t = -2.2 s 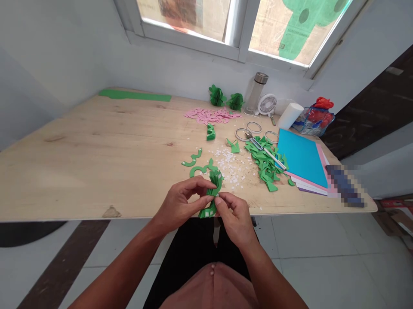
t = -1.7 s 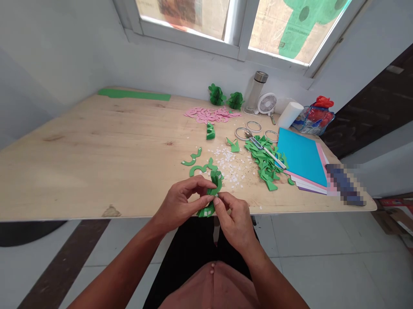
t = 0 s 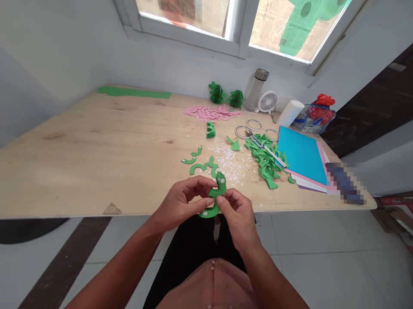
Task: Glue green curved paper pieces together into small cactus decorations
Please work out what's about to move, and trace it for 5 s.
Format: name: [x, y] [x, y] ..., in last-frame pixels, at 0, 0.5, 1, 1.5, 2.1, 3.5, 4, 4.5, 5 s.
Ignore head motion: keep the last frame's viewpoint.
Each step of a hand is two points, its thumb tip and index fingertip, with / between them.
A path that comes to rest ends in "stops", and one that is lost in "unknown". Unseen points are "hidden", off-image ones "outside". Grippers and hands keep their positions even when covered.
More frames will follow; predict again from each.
left hand: [214, 200]/[216, 189] [215, 195]/[214, 190] [216, 194]/[213, 188] [215, 195]/[212, 191] [214, 196]/[212, 191] [212, 190]/[218, 188] [209, 192]/[214, 186] [209, 199]/[213, 199] [214, 191]/[216, 188]

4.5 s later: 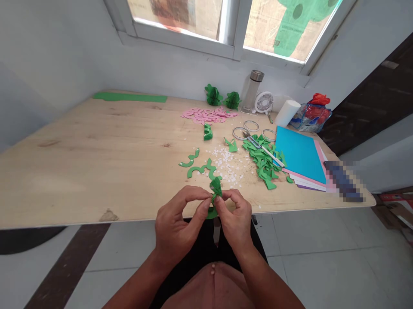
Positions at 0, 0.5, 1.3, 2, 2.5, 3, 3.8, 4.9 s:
layered stack of green curved paper pieces: [215, 196] [215, 197] [211, 199] [207, 204] [208, 205] [204, 212] [206, 211] [208, 210]
left hand: [206, 202]/[210, 201] [210, 194]/[213, 190] [205, 194]/[209, 196] [201, 198]/[204, 207] [200, 201]/[207, 209] [191, 205]/[192, 223] [199, 204]/[203, 214] [201, 197]/[205, 207]
right hand: [217, 196]/[214, 200] [218, 197]/[215, 203] [215, 203]/[211, 208] [212, 209]/[205, 212] [211, 209]/[205, 213] [207, 218]/[202, 223] [209, 214]/[204, 220] [211, 213]/[206, 217]

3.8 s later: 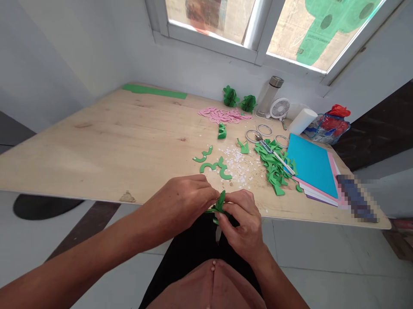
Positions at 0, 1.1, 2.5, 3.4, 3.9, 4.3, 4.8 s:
layered stack of green curved paper pieces: [219, 205] [221, 205] [227, 210] [228, 215] [227, 216] stops
left hand: [215, 198]/[216, 208] [217, 192]/[219, 202] [225, 185]/[229, 181] [217, 179]/[217, 184] [236, 202]/[236, 191] stops
right hand: [221, 209]/[217, 214] [224, 208]/[219, 211] [229, 200]/[228, 199] [233, 204]/[230, 204] [231, 206]/[229, 205] stops

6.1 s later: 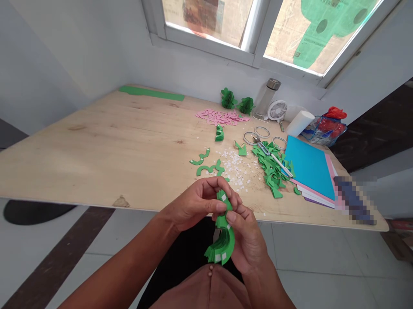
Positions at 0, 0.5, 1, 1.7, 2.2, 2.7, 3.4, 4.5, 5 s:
layered stack of green curved paper pieces: [223, 228] [220, 231] [216, 228] [218, 219] [218, 219] [218, 223] [223, 214] [221, 216] [220, 218]
left hand: [230, 209]/[229, 201] [225, 209]/[227, 201] [220, 207]/[228, 202] [216, 208]/[226, 189] [228, 209]/[225, 204] [225, 197]/[221, 205] [225, 211]/[224, 203] [219, 213]/[220, 213] [216, 208]/[224, 205]
right hand: [228, 215]/[225, 209] [224, 220]/[220, 212] [217, 223]/[217, 225] [221, 217]/[218, 221] [221, 214]/[219, 220] [221, 216]/[219, 220] [226, 206]/[224, 209] [225, 204]/[221, 205] [224, 207]/[220, 210]

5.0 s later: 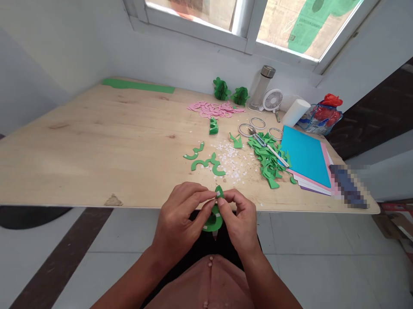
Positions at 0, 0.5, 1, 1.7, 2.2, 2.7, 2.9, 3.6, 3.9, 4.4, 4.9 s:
layered stack of green curved paper pieces: [216, 211] [215, 211] [215, 212] [218, 209] [222, 208] [222, 206] [223, 206] [227, 206] [231, 207] [234, 199] [230, 197]
single green curved paper piece: [216, 166] [216, 166] [216, 166] [216, 166] [216, 166] [216, 166] [216, 166] [217, 166] [218, 166] [229, 175] [229, 182]
left hand: [211, 202]/[218, 198] [214, 200]/[219, 201] [213, 196]/[217, 198] [214, 189]/[214, 194] [211, 184]/[216, 183] [207, 179]/[209, 184] [203, 172]/[208, 172] [216, 159]/[212, 160] [213, 157]/[213, 160] [224, 178]/[224, 183] [224, 182]/[226, 190]
right hand: [220, 200]/[215, 203] [220, 203]/[215, 208] [219, 202]/[215, 207] [220, 198]/[217, 201] [226, 197]/[222, 199] [226, 196]/[222, 199] [227, 195]/[223, 198] [230, 194]/[227, 198] [234, 196]/[230, 199] [239, 184]/[236, 185] [235, 179]/[231, 180]

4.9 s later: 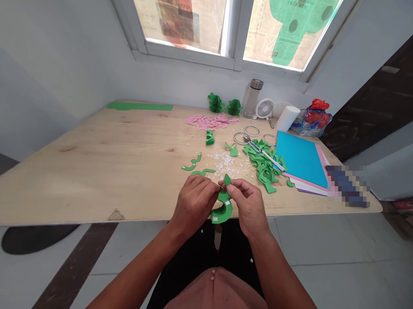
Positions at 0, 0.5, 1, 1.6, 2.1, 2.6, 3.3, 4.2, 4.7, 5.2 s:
layered stack of green curved paper pieces: [223, 203] [233, 200] [234, 205] [235, 207] [232, 210] stops
single green curved paper piece: [221, 188] [220, 188] [220, 192] [215, 194] [210, 195] [210, 198] [210, 197] [212, 199] [214, 196] [213, 196]
left hand: [218, 189]/[220, 196] [207, 182]/[212, 187] [206, 179]/[210, 180] [203, 177]/[208, 174] [202, 177]/[206, 171] [207, 177]/[205, 166] [206, 177]/[206, 172] [215, 175]/[214, 168] [213, 175]/[219, 171] [216, 172]/[218, 174]
right hand: [227, 185]/[224, 186] [238, 183]/[234, 185] [239, 186]/[235, 189] [239, 187]/[235, 189] [237, 190]/[233, 192] stops

